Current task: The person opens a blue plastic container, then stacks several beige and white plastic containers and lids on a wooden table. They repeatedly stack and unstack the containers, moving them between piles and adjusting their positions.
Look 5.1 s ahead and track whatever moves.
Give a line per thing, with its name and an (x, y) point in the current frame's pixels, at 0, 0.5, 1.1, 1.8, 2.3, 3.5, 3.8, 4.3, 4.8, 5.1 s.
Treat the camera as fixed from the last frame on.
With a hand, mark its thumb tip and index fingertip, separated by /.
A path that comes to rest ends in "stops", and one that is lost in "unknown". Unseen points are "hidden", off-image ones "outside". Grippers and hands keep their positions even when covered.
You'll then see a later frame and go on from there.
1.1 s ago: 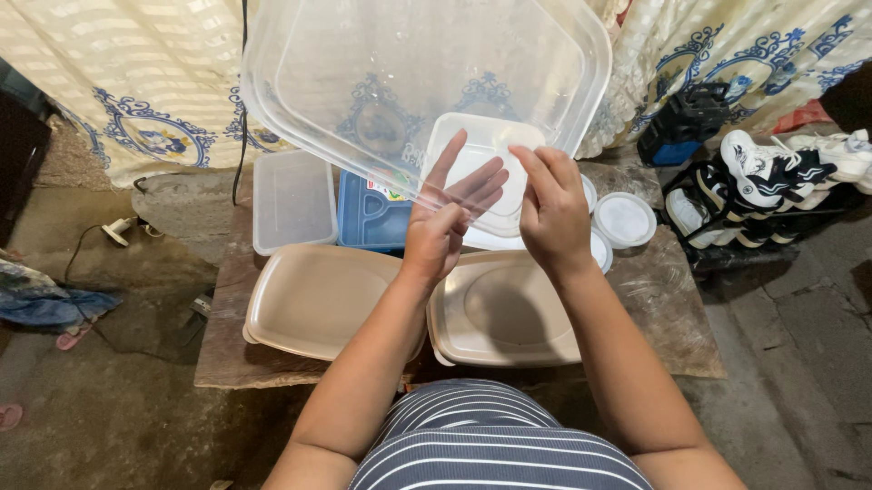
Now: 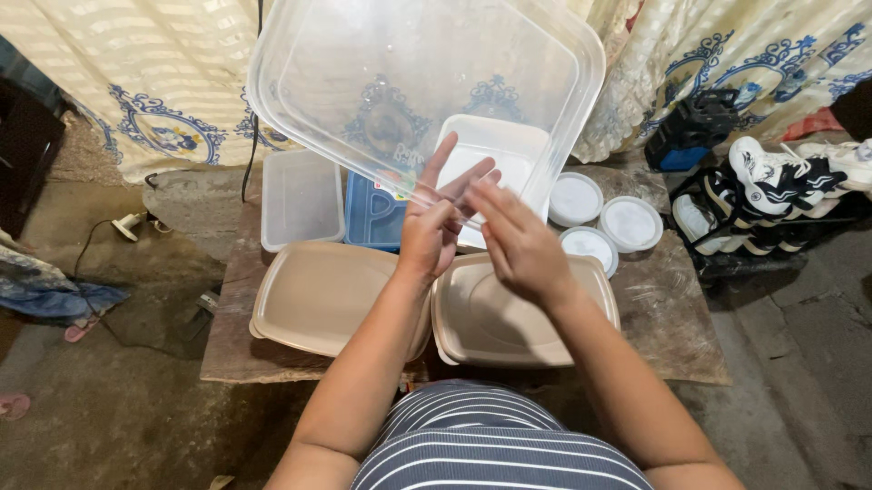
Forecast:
large clear plastic lid: (426, 84) (430, 92) (417, 114) (526, 222) (540, 212) (470, 162) (482, 163) (475, 129) (508, 102) (467, 98)
left hand: (458, 210)/(451, 136) (450, 211)/(448, 147) (406, 217)/(427, 172) (455, 280)/(499, 258) (442, 273)/(485, 256) (421, 224)/(452, 197) (430, 197)/(452, 178) (419, 156)/(459, 168) (455, 176)/(458, 174) (438, 169)/(428, 160)
right hand: (489, 228)/(474, 196) (477, 244)/(475, 201) (547, 193)/(542, 180) (560, 131)/(572, 105) (459, 201)/(452, 162) (734, 213)/(711, 211) (562, 225)/(603, 165) (524, 211)/(522, 181) (552, 188)/(550, 164) (559, 187)/(551, 185)

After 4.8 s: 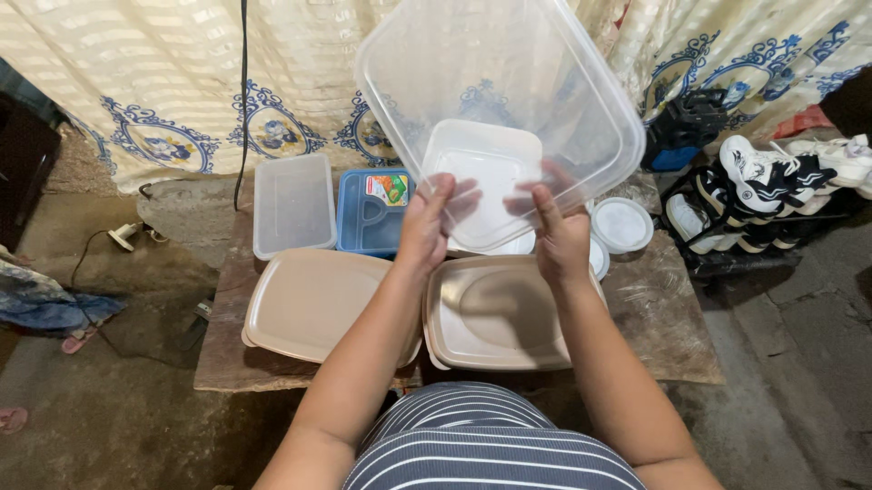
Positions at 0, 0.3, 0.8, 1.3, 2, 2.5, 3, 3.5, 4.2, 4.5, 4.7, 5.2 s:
large clear plastic lid: (496, 106) (456, 102) (427, 102) (400, 108) (387, 110) (500, 132) (494, 177) (487, 190) (477, 198) stops
white rectangular plastic tub: (481, 186) (481, 186) (479, 187) (488, 185) (552, 143) (690, 123) (755, 131) (682, 130) (624, 124) (620, 125) (605, 129) (519, 134)
left hand: (446, 179)/(450, 177) (429, 173)/(419, 164) (404, 179)/(392, 169) (380, 178)/(367, 171) (374, 167)/(359, 161) (480, 186)/(482, 160) (529, 204)/(528, 186) (535, 239)/(520, 230) (451, 253)/(452, 250) (461, 267)/(461, 260) (471, 224)/(465, 225) (443, 188)/(446, 169)
right hand: (540, 189)/(539, 165) (551, 188)/(544, 187) (517, 229)/(543, 198) (537, 225)/(541, 209) (592, 215)/(611, 197) (686, 221)/(713, 213) (727, 236)/(754, 229) (685, 230)/(711, 222) (645, 215)/(668, 206) (642, 214)/(665, 204) (634, 215)/(656, 205) (579, 215)/(594, 199)

